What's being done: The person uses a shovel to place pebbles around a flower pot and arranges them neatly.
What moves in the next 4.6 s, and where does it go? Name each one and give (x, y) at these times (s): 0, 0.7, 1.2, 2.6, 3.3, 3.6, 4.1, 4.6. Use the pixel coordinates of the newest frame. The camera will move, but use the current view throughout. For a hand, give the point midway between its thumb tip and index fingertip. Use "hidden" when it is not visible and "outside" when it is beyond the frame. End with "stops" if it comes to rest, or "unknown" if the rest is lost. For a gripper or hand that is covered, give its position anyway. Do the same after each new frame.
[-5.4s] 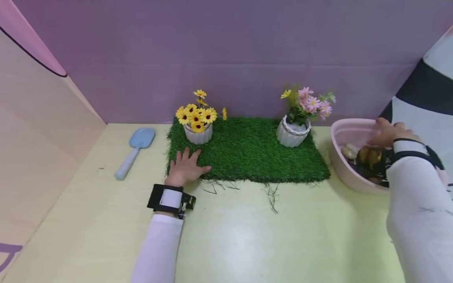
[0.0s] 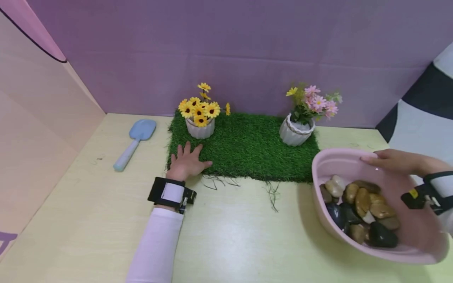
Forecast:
pink plastic basin of pebbles: (377, 207) (363, 212) (354, 213) (325, 214) (309, 209) (300, 206) (293, 202) (283, 198)
right hand: (366, 159) (357, 163) (353, 163) (331, 169) (317, 167) (311, 164) (304, 161) (296, 157)

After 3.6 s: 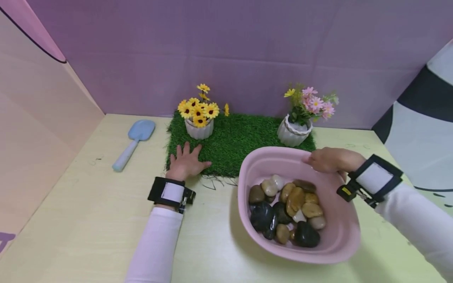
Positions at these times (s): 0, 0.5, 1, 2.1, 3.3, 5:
pink plastic basin of pebbles: (298, 205) (291, 202) (281, 198) hidden (263, 191) (262, 192)
right hand: (309, 164) (302, 161) (294, 158) unknown

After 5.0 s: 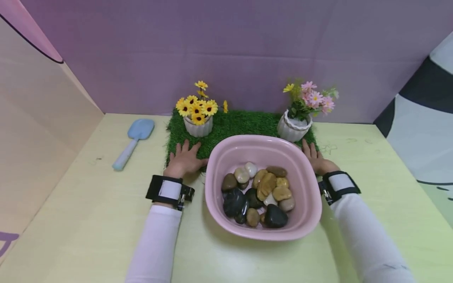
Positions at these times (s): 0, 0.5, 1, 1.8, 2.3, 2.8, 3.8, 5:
light blue toy shovel: (135, 140) (135, 140) (135, 140) (135, 140) (135, 140) (135, 140) (150, 142) (152, 141)

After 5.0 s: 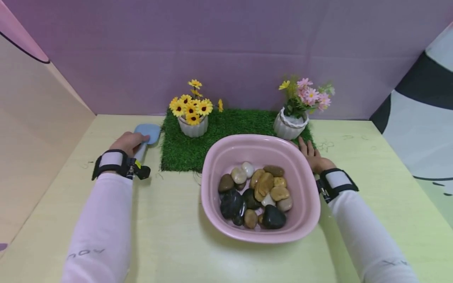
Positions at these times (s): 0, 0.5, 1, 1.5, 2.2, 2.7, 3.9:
light blue toy shovel: (144, 145) (139, 136) (146, 105) (164, 90) (202, 96) (215, 107) (231, 107)
left hand: (150, 139) (141, 127) (148, 93) (164, 74) (200, 78) (216, 90) (235, 89)

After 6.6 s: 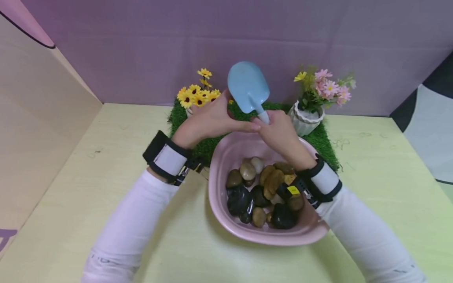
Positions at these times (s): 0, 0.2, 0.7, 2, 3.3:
light blue toy shovel: (256, 105) (257, 105) (258, 106) (259, 107) (267, 101)
left hand: (250, 105) (246, 117) (235, 147) stops
right hand: (260, 124) (261, 124) (261, 124) (261, 125) (268, 119)

